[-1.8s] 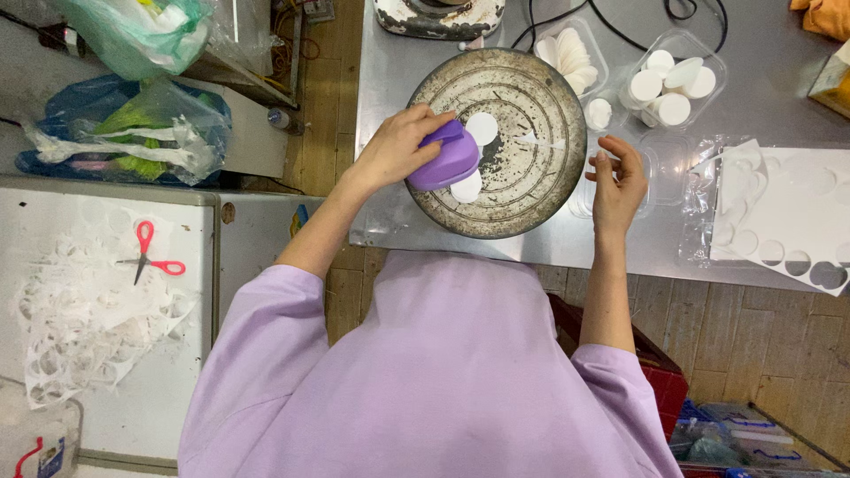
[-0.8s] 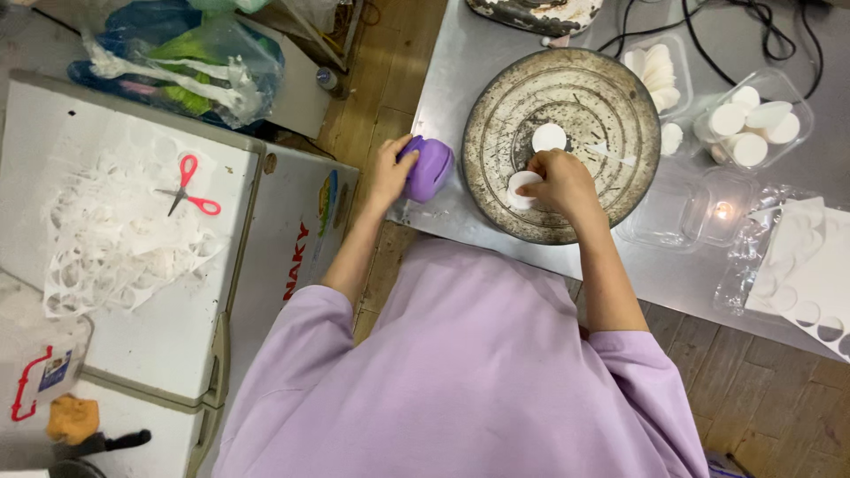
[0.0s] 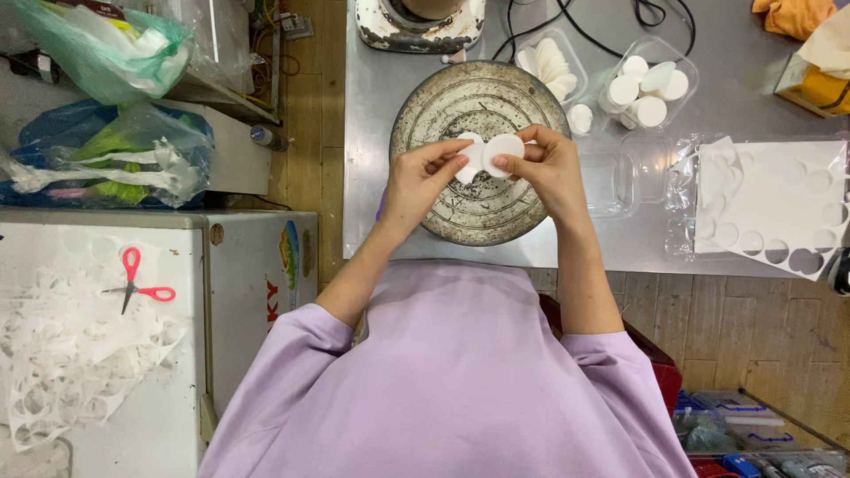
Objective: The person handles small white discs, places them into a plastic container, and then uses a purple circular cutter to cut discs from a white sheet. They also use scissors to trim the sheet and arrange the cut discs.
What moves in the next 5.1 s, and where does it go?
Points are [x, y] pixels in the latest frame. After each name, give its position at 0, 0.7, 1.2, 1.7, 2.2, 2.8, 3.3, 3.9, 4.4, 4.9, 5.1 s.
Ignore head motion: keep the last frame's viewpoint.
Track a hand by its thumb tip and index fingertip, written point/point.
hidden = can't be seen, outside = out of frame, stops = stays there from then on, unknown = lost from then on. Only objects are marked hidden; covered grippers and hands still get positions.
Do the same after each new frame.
notched white disc: [467, 157] [468, 143] [506, 192] [513, 200] [398, 206] [379, 270] [531, 249] [608, 189] [592, 194] [576, 196] [585, 184]
round white disc: [503, 155] [506, 175] stops
left hand: [465, 161]/[470, 141] [456, 156]/[453, 147] [505, 190]/[526, 168] [524, 204]/[515, 198] [375, 244]/[363, 238] [348, 326]/[321, 327] [538, 289]/[525, 284] [635, 199]/[626, 188] [621, 188]/[625, 172] [603, 194]/[621, 164] [612, 171]/[619, 155]
right hand: [500, 161]/[511, 146] [494, 179]/[509, 148] [531, 197]/[528, 183] [542, 196]/[537, 184] [409, 210]/[412, 190] [382, 289]/[360, 259] [545, 264]/[525, 227] [632, 206]/[631, 197] [614, 198]/[614, 200] [593, 197]/[599, 192] [599, 186]/[602, 177]

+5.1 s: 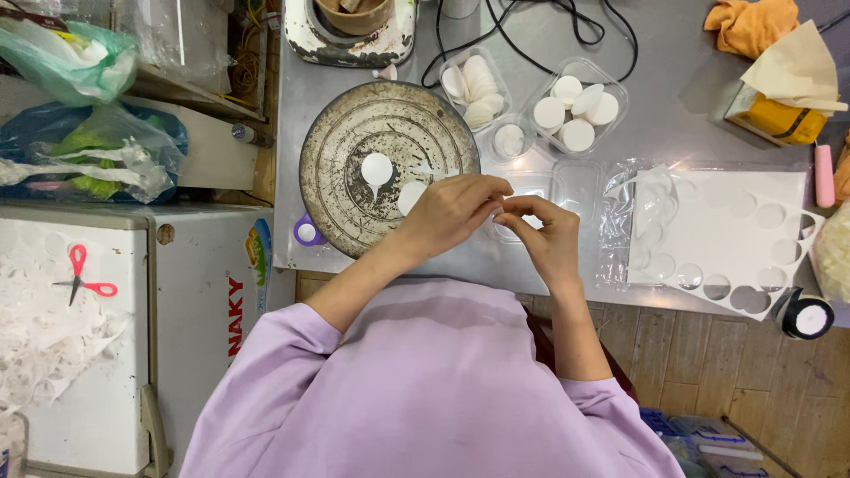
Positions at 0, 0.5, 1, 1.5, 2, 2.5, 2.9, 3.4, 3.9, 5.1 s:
notched white disc: [499, 208] [496, 138] hidden hidden hidden hidden hidden hidden hidden hidden
round white disc: [413, 198] [413, 198] [413, 198] [413, 198] [413, 198] [409, 198] [447, 184] [439, 198] [416, 210] [415, 216]
white disc with pointed tail: [377, 169] [377, 169] [377, 169] [377, 169] [385, 174] [376, 204] [413, 219] [386, 239] [338, 202] [478, 268]
left hand: [499, 203]/[501, 188] [489, 130]/[494, 116] [446, 56]/[449, 50] [386, 113]/[381, 107] [389, 175]/[377, 144] [394, 201]/[373, 182] [424, 220]/[407, 205] [426, 192]/[419, 186] [341, 180]/[332, 180] [488, 288]/[470, 270]
right hand: [499, 214]/[503, 205] [513, 162]/[512, 155] [577, 206]/[567, 203] [533, 201]/[525, 199] [480, 207]/[480, 197] [416, 209]/[420, 174] [446, 185]/[457, 167] [454, 192]/[458, 186] [434, 202]/[440, 187] [524, 251]/[459, 218]

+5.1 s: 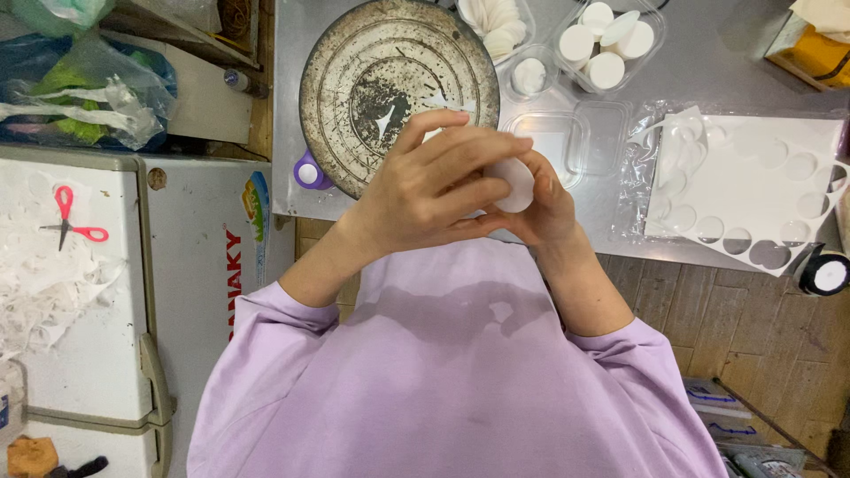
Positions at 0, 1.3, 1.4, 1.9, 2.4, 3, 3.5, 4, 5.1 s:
white disc with pointed tail: [511, 183] [463, 161] [459, 158] [509, 161] [521, 188] stops
left hand: [513, 218]/[496, 194] [427, 173]/[461, 144] [430, 164]/[458, 141] [507, 195]/[493, 161] [526, 225]/[516, 182] [526, 231]/[509, 188] [527, 233]/[513, 193] [526, 231]/[514, 192] [523, 220]/[509, 185]
right hand: [552, 182]/[479, 150] [532, 187]/[540, 173] [525, 191]/[541, 176] [572, 159]/[522, 137] [560, 195]/[527, 172] [558, 195]/[527, 170] [554, 205]/[533, 172] [544, 217]/[531, 173] [548, 219]/[537, 169]

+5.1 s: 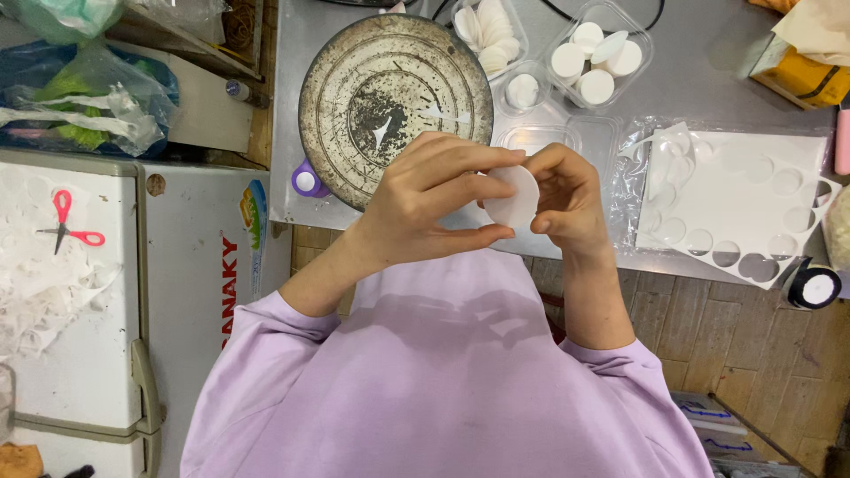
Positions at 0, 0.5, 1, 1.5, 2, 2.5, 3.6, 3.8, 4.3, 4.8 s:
round white disc: [424, 153] [424, 153] [424, 153] [424, 153] [424, 153] [424, 153] [432, 156] [428, 155] [428, 142] [442, 129]
white disc with pointed tail: [511, 197] [511, 167] [489, 183] [483, 156] hidden hidden hidden hidden hidden hidden
thin white disc: [610, 48] [610, 48] [610, 48] [610, 48] [610, 48] [610, 48] [610, 48] [610, 48] [619, 23] [611, 35]
left hand: [512, 228]/[498, 194] [489, 168]/[486, 153] [492, 183]/[500, 141] [493, 170]/[487, 138] outside [483, 21]/[461, 1] [425, 182]/[431, 144] [426, 184]/[431, 145] [436, 171]/[420, 137] [439, 147]/[438, 108]
right hand: [538, 227]/[527, 180] [504, 182]/[511, 169] [487, 191]/[490, 188] [490, 167]/[491, 169] [510, 148]/[507, 143] [509, 150]/[507, 142] [470, 166]/[471, 148] [610, 49]/[611, 58] [622, 26]/[625, 29] [603, 28]/[606, 19]

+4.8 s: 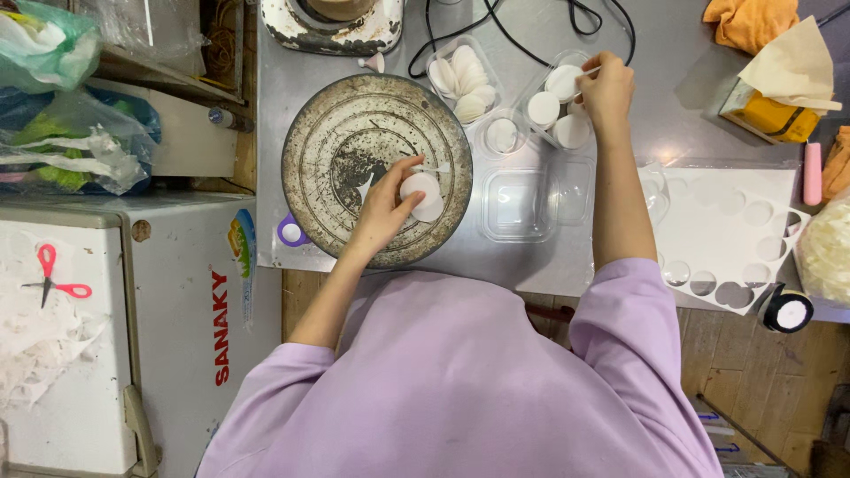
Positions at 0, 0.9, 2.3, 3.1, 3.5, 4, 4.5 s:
round white disc: [421, 195] [530, 155] [495, 162] hidden hidden hidden hidden
thin white disc: [584, 82] [530, 159] [492, 161] hidden hidden hidden hidden
small white paper scrap: [364, 187] [364, 187] [364, 187] [374, 178] [369, 206] [229, 286] hidden
left hand: [421, 195]/[419, 158] [520, 154]/[525, 116] [478, 126]/[494, 134] [376, 180]/[368, 173] [386, 204]/[371, 188] [249, 268]/[245, 265] [51, 324]/[26, 318]
right hand: [578, 71]/[580, 63] [548, 163]/[558, 138] [502, 166]/[502, 137] [479, 145]/[477, 133] [440, 163]/[445, 155] [269, 261]/[266, 255] [230, 306]/[229, 292]

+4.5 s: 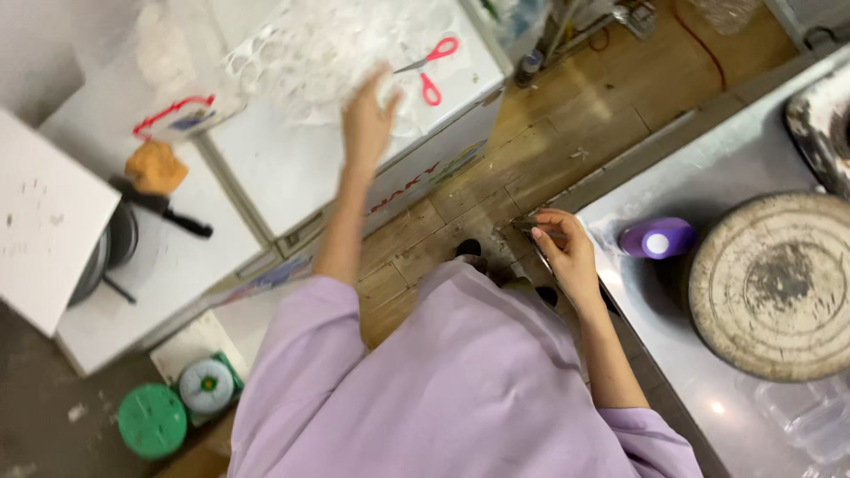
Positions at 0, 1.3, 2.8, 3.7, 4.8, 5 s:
white sheet with punched holes: hidden outside outside [820, 282] [764, 425] [764, 425]
left hand: [401, 96]/[389, 71] outside/[832, 471] outside [803, 285]/[765, 276] outside outside
right hand: [536, 233]/[540, 221] outside outside [843, 354]/[843, 352] outside outside

